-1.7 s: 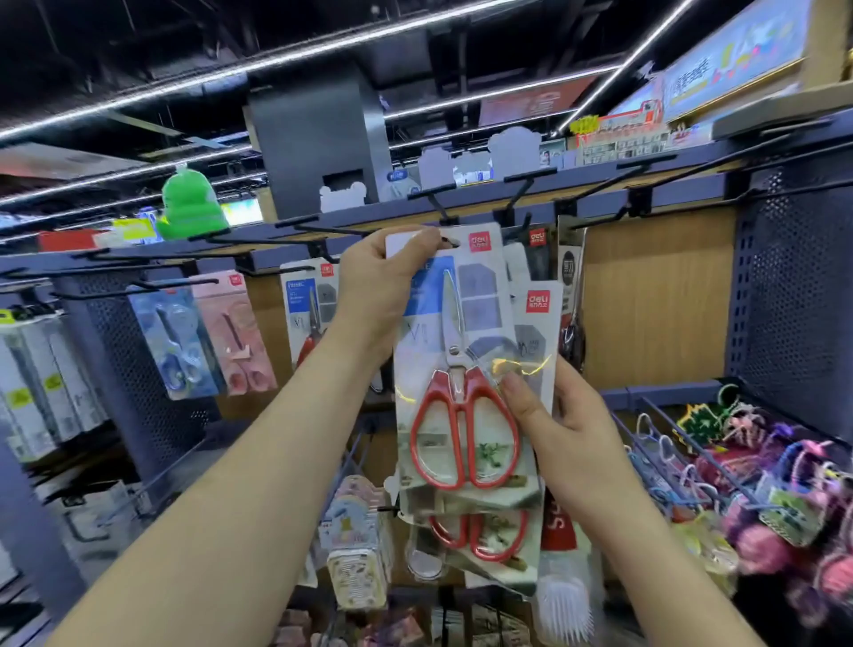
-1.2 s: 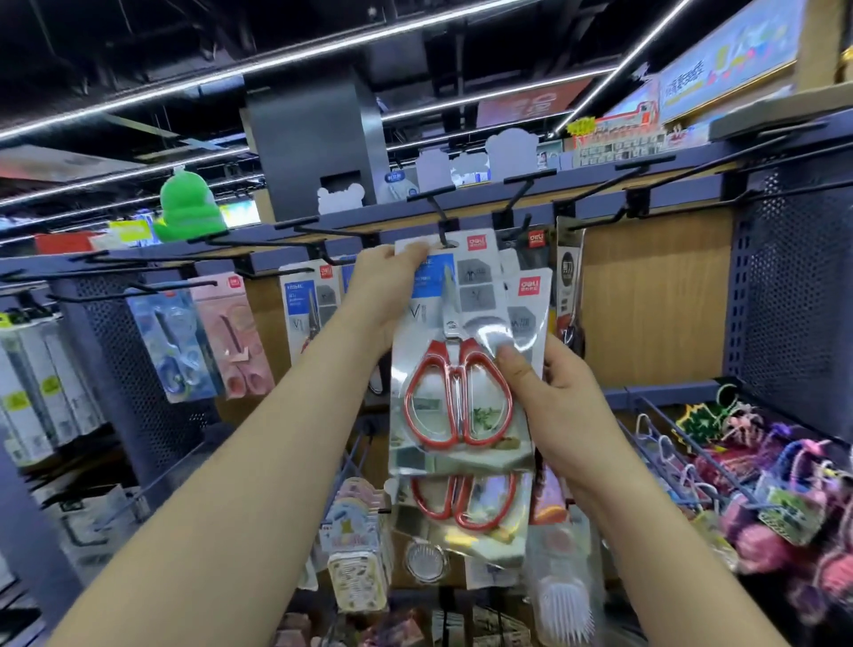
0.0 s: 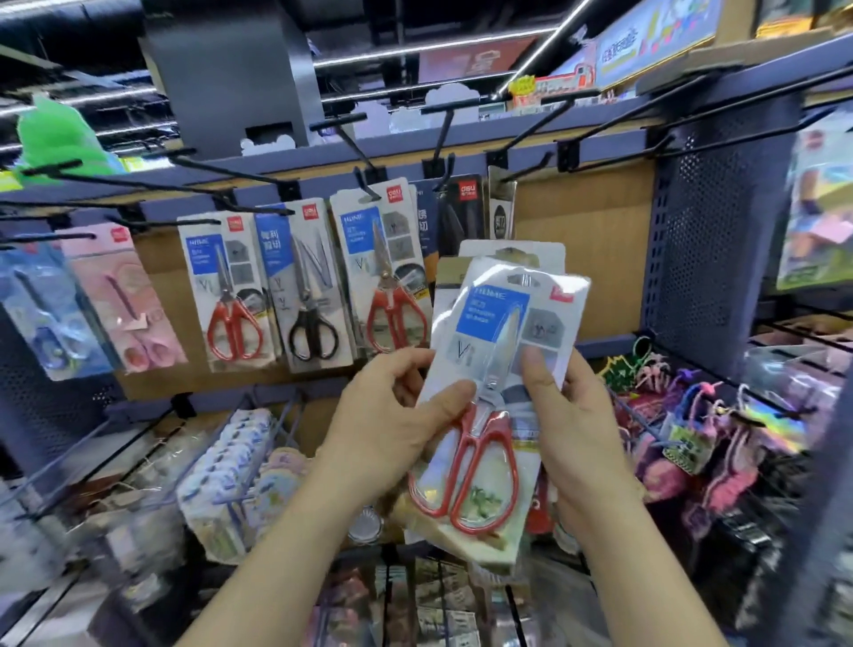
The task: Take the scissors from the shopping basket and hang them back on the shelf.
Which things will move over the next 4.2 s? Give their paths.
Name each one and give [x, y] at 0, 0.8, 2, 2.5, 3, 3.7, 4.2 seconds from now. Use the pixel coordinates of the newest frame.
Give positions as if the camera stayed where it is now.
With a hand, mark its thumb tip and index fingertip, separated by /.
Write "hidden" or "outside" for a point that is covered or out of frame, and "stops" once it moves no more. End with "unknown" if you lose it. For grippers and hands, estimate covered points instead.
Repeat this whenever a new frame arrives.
red-handled scissors pack: [490, 400] [414, 378] [378, 292] [386, 278] stops
black scissors on red, white and gold card: [513, 427] [485, 412] [483, 329] [510, 351] [473, 386] [534, 323] [566, 298]
red-handled scissors pack: hidden hidden [532, 303] [570, 345] [542, 383] [581, 420] [628, 379]
left hand: [475, 383]/[461, 370] [377, 357]/[380, 340] [351, 290]/[350, 246] [359, 293]/[358, 250] [440, 298]/[440, 289] [490, 230]/[483, 193] [533, 169]/[526, 165]
right hand: [528, 351]/[510, 331] [463, 398]/[440, 412] [472, 328]/[453, 338] [506, 366]/[568, 272] [533, 365]/[516, 334] [561, 407]/[540, 394] [600, 338]/[585, 357]

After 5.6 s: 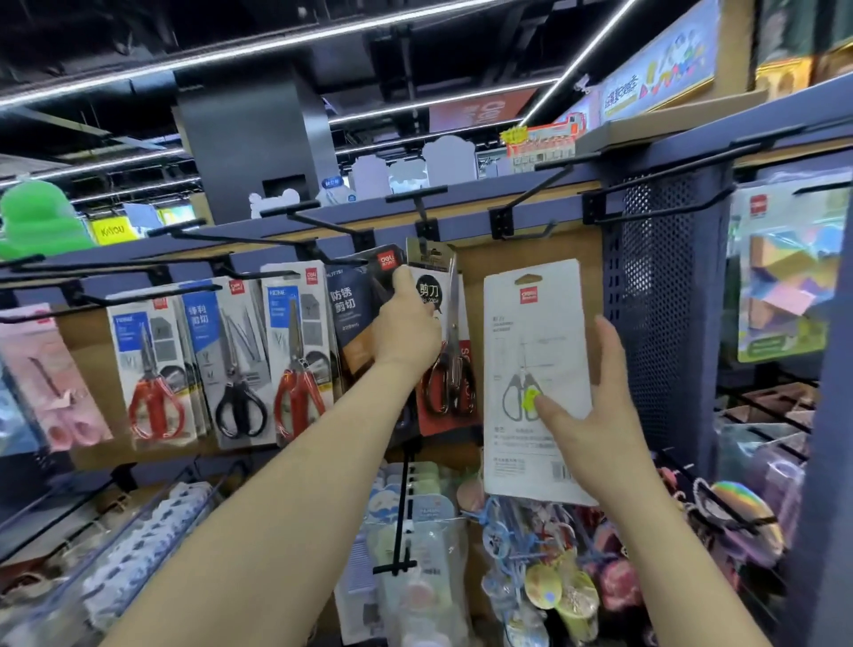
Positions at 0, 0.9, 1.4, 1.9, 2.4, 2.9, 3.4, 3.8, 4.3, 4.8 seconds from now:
red-handled scissors pack: [537, 383] [513, 372] [509, 365] [456, 363] [445, 375] [443, 354] [445, 347] [439, 343] [385, 349] [281, 383]
left hand: [426, 306]/[414, 282] [406, 319]/[403, 301] [428, 330]/[406, 317] [424, 302]/[441, 295] [423, 264]/[415, 257] [414, 226]/[412, 234] [416, 357]/[418, 302] [406, 321]/[387, 279] [377, 243]/[368, 257] [237, 251]/[226, 259]
right hand: [535, 394]/[578, 318] [514, 380]/[517, 355] [510, 377]/[509, 347] [452, 430]/[494, 340] [466, 427]/[499, 447] [481, 401]/[477, 431] [471, 363]/[455, 391] [465, 368]/[451, 390] [431, 388]/[442, 417] [331, 408]/[332, 432]

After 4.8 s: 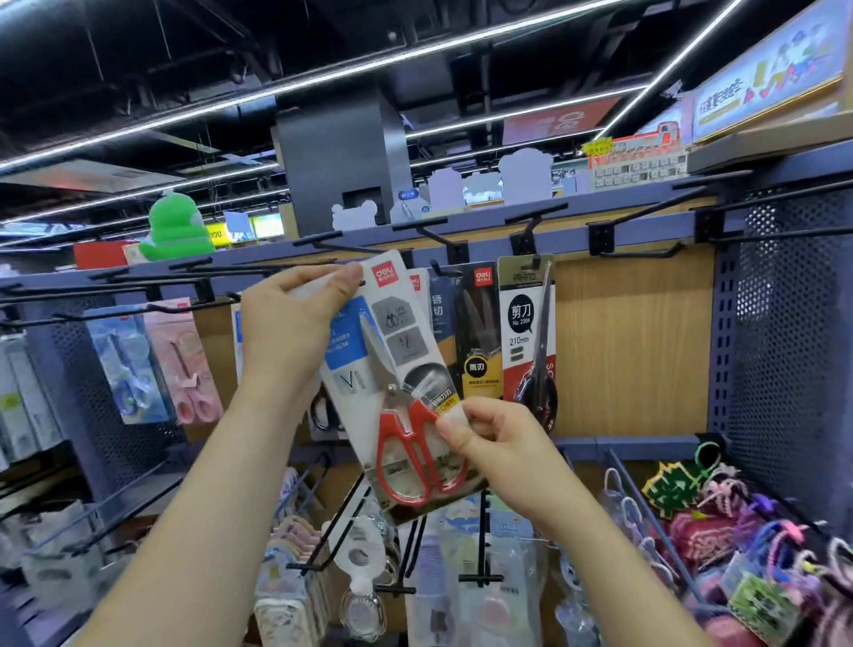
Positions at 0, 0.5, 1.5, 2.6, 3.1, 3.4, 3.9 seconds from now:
red-handled scissors pack: [393, 384] [396, 382] [363, 383] hidden hidden hidden hidden
left hand: [361, 261]/[351, 267] [369, 346]/[343, 290] [460, 523]/[478, 522] outside outside outside outside
right hand: [433, 412]/[431, 436] [414, 390]/[417, 429] outside unknown

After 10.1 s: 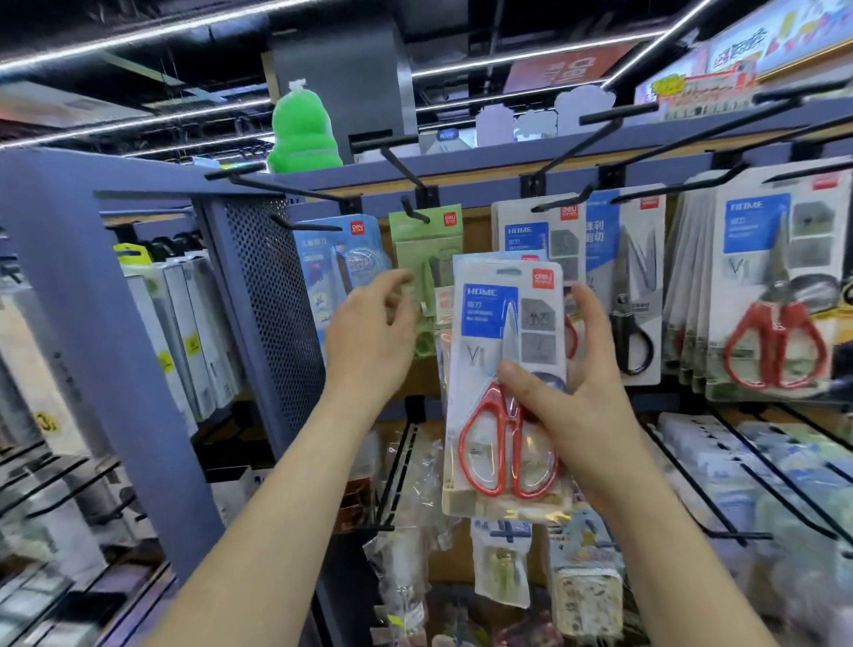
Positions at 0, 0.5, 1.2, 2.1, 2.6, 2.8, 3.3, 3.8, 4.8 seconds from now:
small red-handled scissors pack: [508, 387] [447, 407] [315, 354] [324, 321] [345, 296] [347, 313] stops
blue children's scissors pack: [500, 259] [488, 322] [408, 329] [467, 329] [451, 376] [424, 384] [399, 341] [426, 302] [428, 295]
orange cartoon scissors pack: hidden hidden [396, 489] [437, 433] [477, 396] [465, 373] [490, 371] [526, 348] [484, 353]
left hand: [414, 294]/[419, 269] [405, 322]/[429, 337] [267, 274]/[255, 252] [302, 324]/[288, 268] [331, 302]/[337, 288] [389, 282]/[394, 293] [374, 246]/[378, 248] [405, 198]/[407, 201] [410, 269]/[411, 227]
right hand: [492, 367]/[561, 280] [491, 368]/[492, 315] [413, 350]/[379, 354] [465, 323]/[459, 302] [457, 373]/[499, 297] [431, 393]/[447, 344] [523, 328]/[499, 342] [566, 311]/[542, 319] [515, 316]/[492, 319]

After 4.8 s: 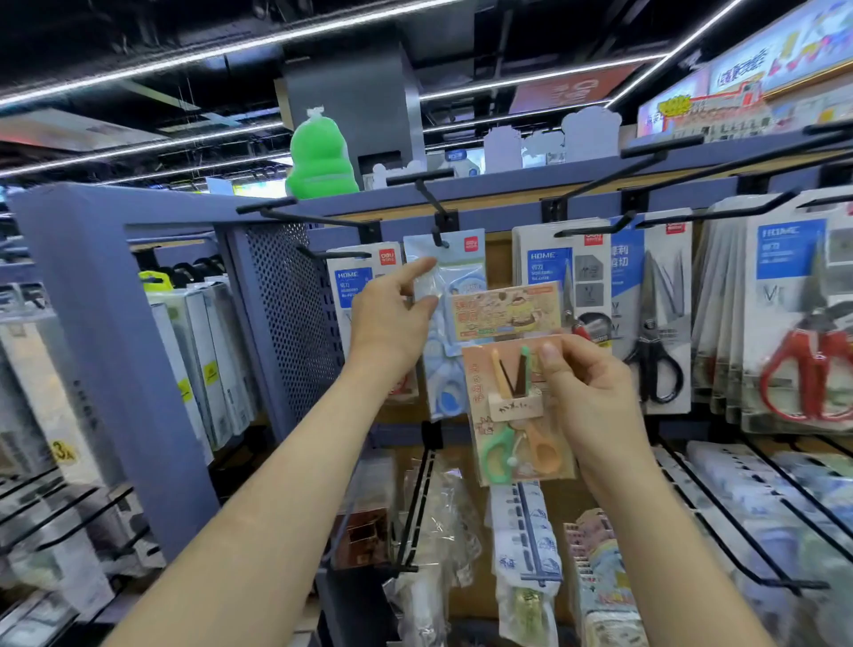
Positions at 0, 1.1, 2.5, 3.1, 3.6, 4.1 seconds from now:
blue children's scissors pack: [449, 320] hidden hidden [425, 239] hidden hidden
orange cartoon scissors pack: [513, 384] [443, 341] [451, 333] [454, 316] [438, 317] hidden
left hand: [431, 295]/[433, 252] [434, 227]/[431, 221] [417, 244]/[408, 256] [422, 305]/[427, 268] [430, 440]/[444, 425] outside
right hand: [542, 344]/[518, 347] [462, 401]/[449, 378] [468, 373]/[460, 353] [477, 364]/[478, 322] [530, 467]/[511, 461] outside

